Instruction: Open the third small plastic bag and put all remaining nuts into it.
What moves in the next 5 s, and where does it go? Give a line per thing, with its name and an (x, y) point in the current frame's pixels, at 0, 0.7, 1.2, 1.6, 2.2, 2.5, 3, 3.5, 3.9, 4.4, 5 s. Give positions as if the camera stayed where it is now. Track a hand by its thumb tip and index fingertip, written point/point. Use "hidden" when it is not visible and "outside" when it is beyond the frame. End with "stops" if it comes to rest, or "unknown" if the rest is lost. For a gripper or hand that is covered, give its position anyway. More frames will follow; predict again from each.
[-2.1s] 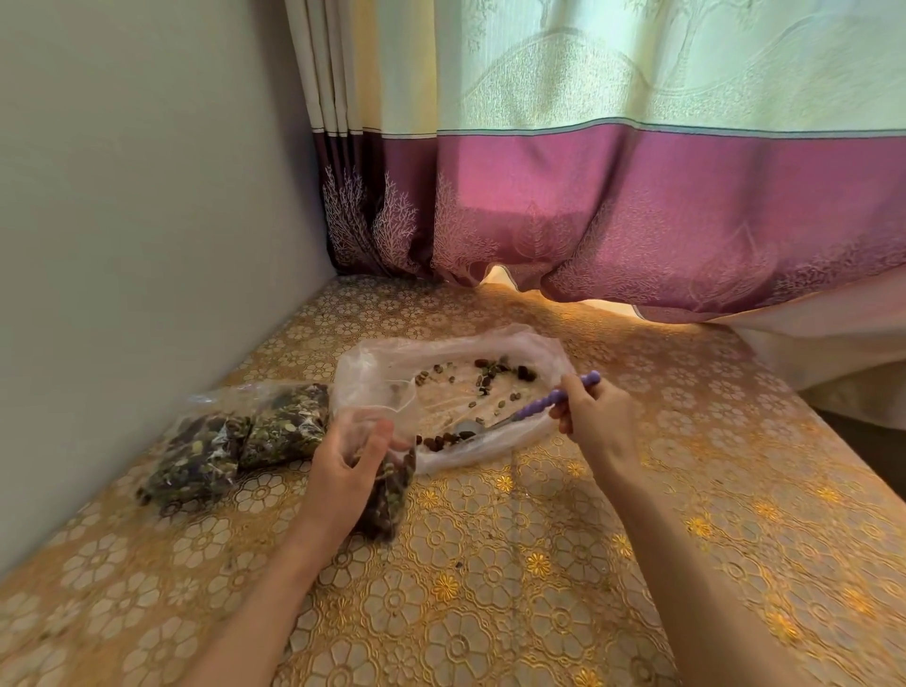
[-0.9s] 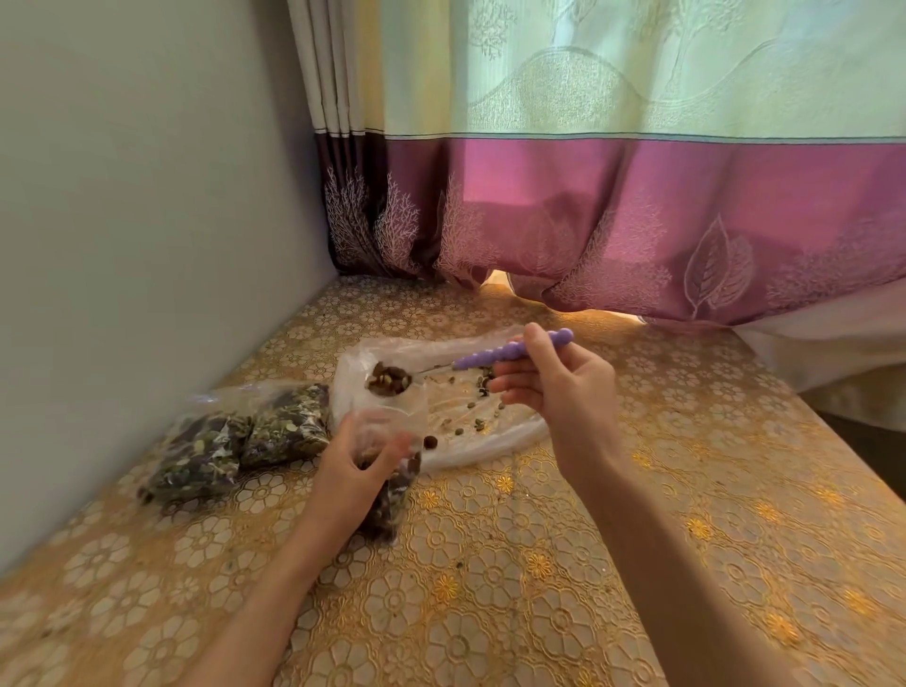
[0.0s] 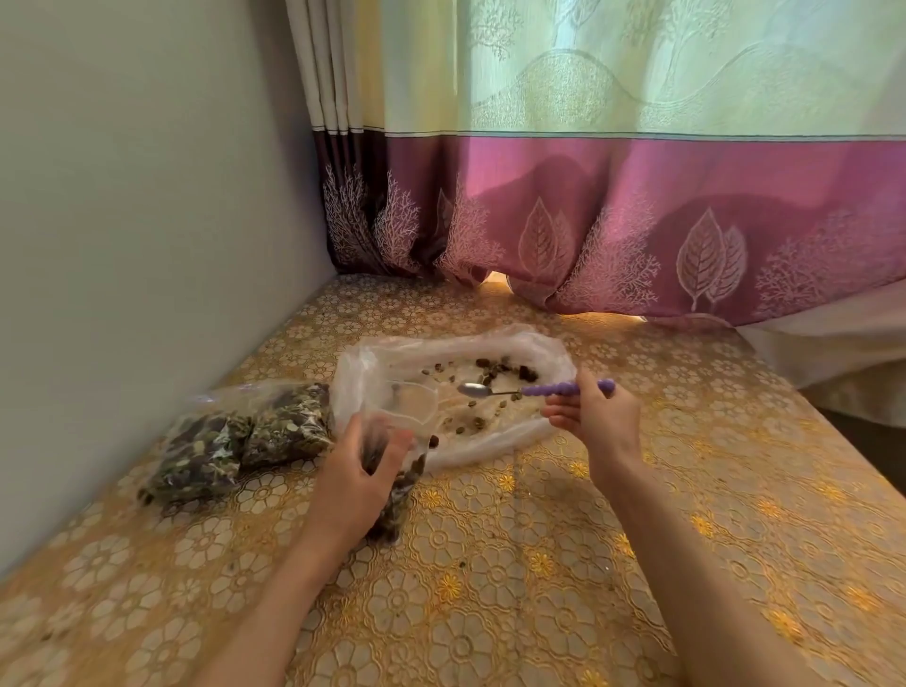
metal spoon with purple handle: (535, 390) (542, 377) (554, 371) (546, 381) (502, 356) (468, 376) (561, 367) (568, 387) (534, 414) (504, 436) (497, 358)
right hand: (576, 373)/(551, 390) (581, 365)/(557, 378) (590, 361)/(570, 371) (574, 380)/(557, 383) (555, 340)/(534, 353) (515, 356)/(495, 358) (597, 353)/(577, 364) (599, 377)/(576, 387) (568, 396)/(545, 415) (544, 412)/(524, 435) (552, 332)/(530, 354)

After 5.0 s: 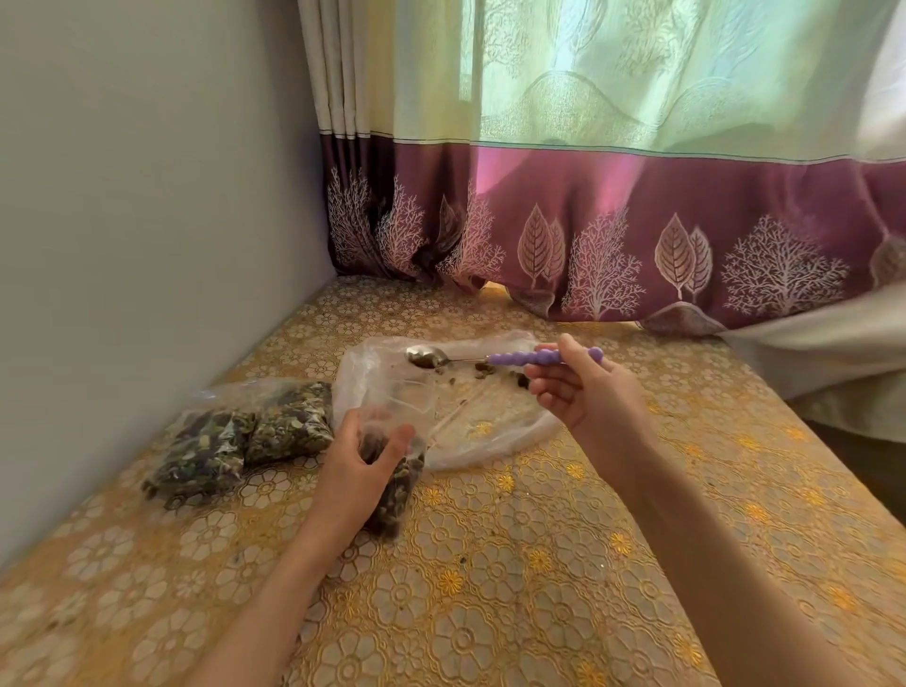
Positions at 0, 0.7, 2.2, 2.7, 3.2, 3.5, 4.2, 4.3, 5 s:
metal spoon with purple handle: (501, 360) (537, 381) (532, 376) (517, 375) (477, 364) (477, 362) (510, 378) (511, 374) (507, 365)
left hand: (413, 426)/(398, 415) (417, 430)/(400, 420) (415, 429)/(402, 427) (415, 428)/(405, 422) (421, 434)/(402, 421) (420, 436)/(400, 418) (416, 431)/(409, 430) stops
right hand: (555, 336)/(533, 357) (587, 358)/(565, 376) (555, 376)/(535, 376) (548, 375)/(542, 378) (524, 346)/(503, 347) (529, 350)/(506, 344) (542, 368)/(521, 380) (542, 366)/(521, 376) (528, 367)/(514, 369)

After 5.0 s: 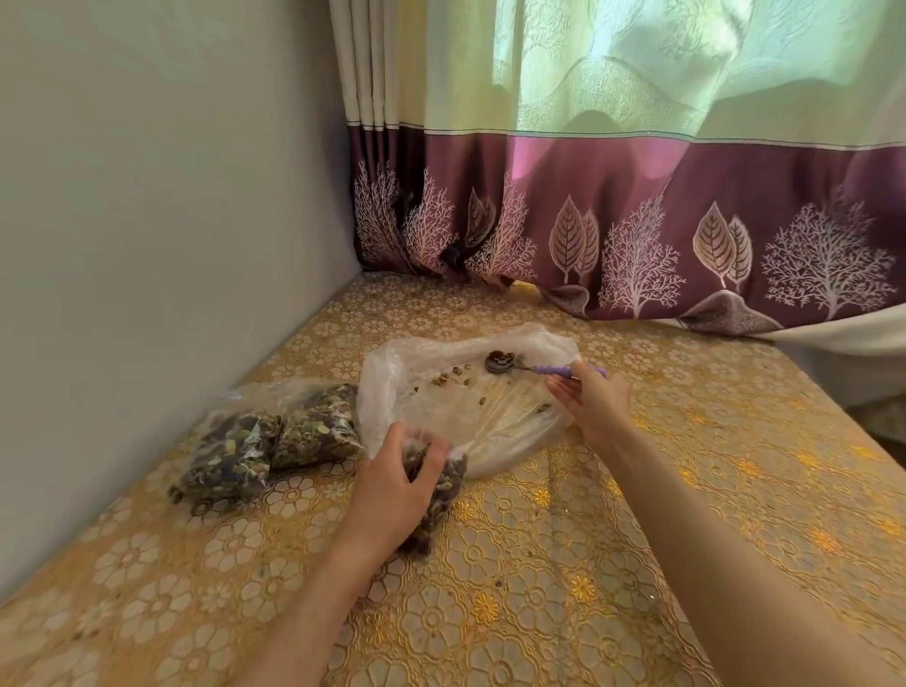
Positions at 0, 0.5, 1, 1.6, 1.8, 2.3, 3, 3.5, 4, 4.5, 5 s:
metal spoon with purple handle: (542, 370) (547, 381) (511, 382) (552, 361) (535, 359) (505, 366) (468, 415) (504, 392) (462, 349) (517, 339) (520, 408)
small clear zip bag of nuts: (437, 480) (438, 480) (436, 483) (406, 467) (377, 461) stops
left hand: (446, 439)/(436, 445) (449, 442)/(439, 440) (454, 448)/(432, 429) (410, 414)/(414, 418) (374, 409)/(380, 412) (379, 410)/(385, 416) (375, 412)/(382, 416) (390, 413)/(390, 415) (400, 415)/(397, 408) (393, 415)/(384, 398) (394, 407)/(384, 396)
right hand: (564, 372)/(549, 374) (587, 379)/(576, 381) (559, 368)/(538, 362) (588, 342)/(570, 356) (557, 348)/(535, 361) (526, 355)/(505, 368) (495, 396)/(477, 419) (551, 376)/(534, 389) (513, 322)/(491, 331) (559, 322)/(540, 334) (545, 374)/(529, 406)

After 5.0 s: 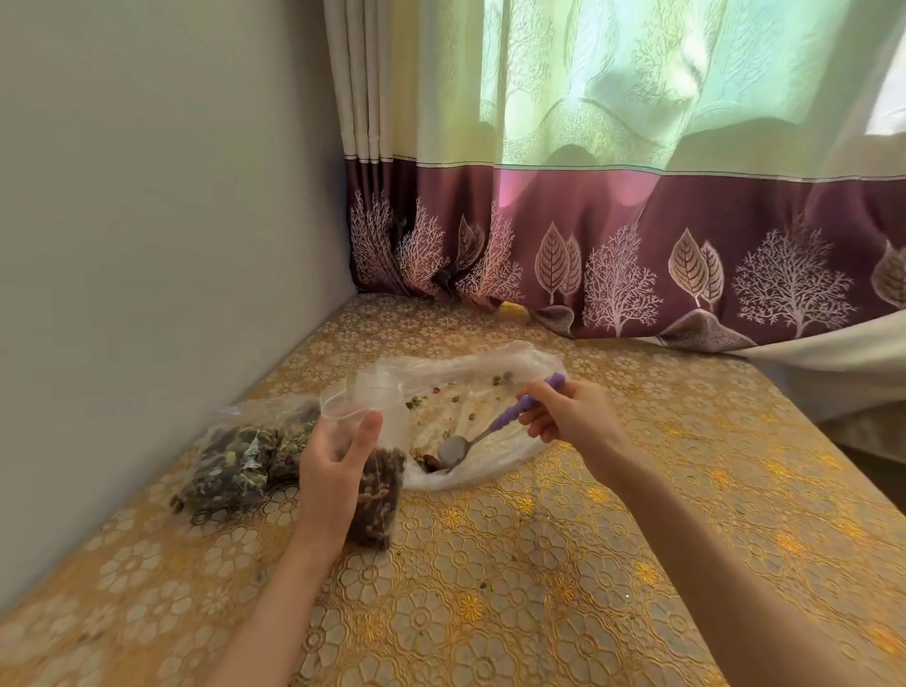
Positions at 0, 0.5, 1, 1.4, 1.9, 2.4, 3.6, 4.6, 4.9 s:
metal spoon with purple handle: (503, 419) (476, 426) (451, 423) (466, 429) (477, 361) (444, 357) (462, 404) (485, 425) (495, 369)
right hand: (526, 387)/(511, 417) (509, 396)/(491, 419) (480, 412)/(466, 423) (497, 428)/(494, 424) (527, 346)/(508, 359) (493, 343)/(470, 341) (486, 394)/(474, 401) (523, 411)/(508, 420) (543, 351)/(521, 365)

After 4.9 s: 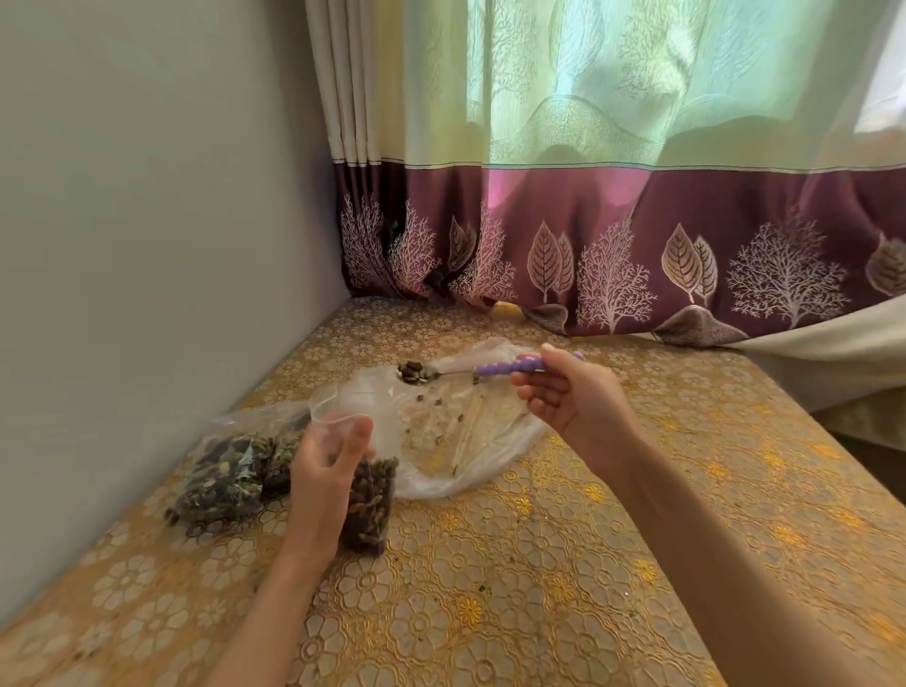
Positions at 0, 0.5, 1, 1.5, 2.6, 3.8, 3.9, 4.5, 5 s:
metal spoon with purple handle: (487, 370) (444, 367) (576, 390) (533, 451) (628, 454) (633, 453) (639, 452) (654, 452) (633, 446)
small clear zip bag of nuts: (367, 473) (368, 477) (365, 475) (382, 473) (463, 468) (461, 482) stops
large translucent white plastic bag: (450, 419) (450, 419) (450, 419) (461, 426) (504, 470) stops
left hand: (368, 423)/(365, 424) (373, 427)/(373, 420) (368, 428)/(365, 411) (384, 432)/(386, 417) (476, 417)/(459, 417) (472, 443)/(463, 429) stops
right hand: (534, 350)/(514, 365) (493, 347)/(470, 350) (528, 322)/(529, 352) (511, 451)/(523, 461) (655, 425)/(628, 454) (667, 425)/(636, 448) (671, 427)/(638, 446) (681, 423)/(655, 447) (642, 418)/(636, 439)

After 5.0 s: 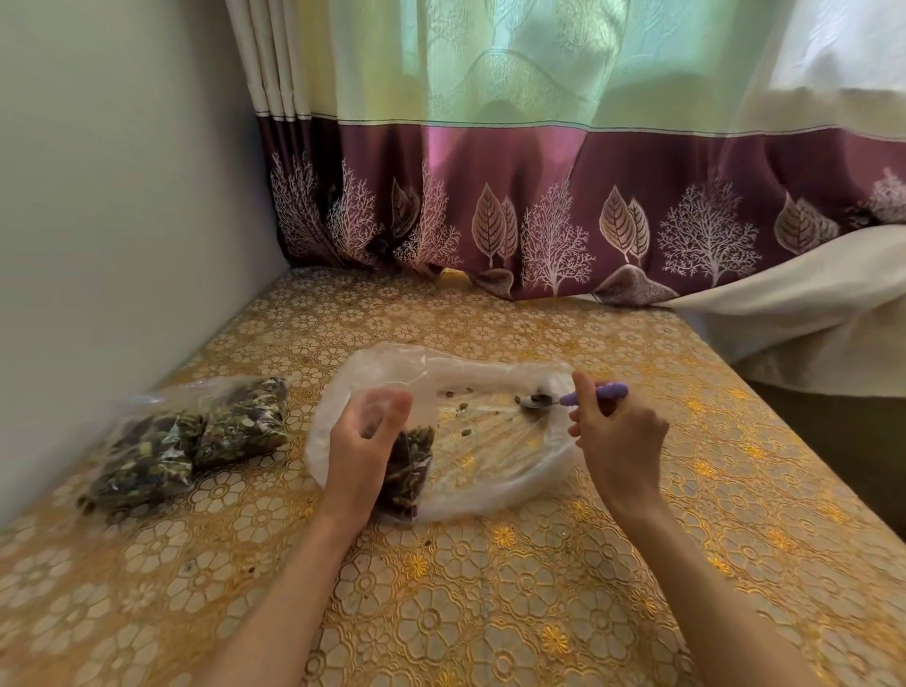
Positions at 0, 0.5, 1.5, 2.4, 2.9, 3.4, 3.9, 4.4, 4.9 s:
metal spoon with purple handle: (571, 399) (564, 400) (553, 376) (536, 351) (555, 327) (548, 329) (551, 346) (567, 342) (583, 347)
right hand: (578, 372)/(573, 393) (579, 377)/(561, 391) (543, 374)/(546, 381) (546, 344)/(535, 349) (569, 298)/(557, 319) (560, 301)/(553, 320) (572, 321)/(564, 333) (593, 330)/(579, 340) (610, 333)/(597, 346)

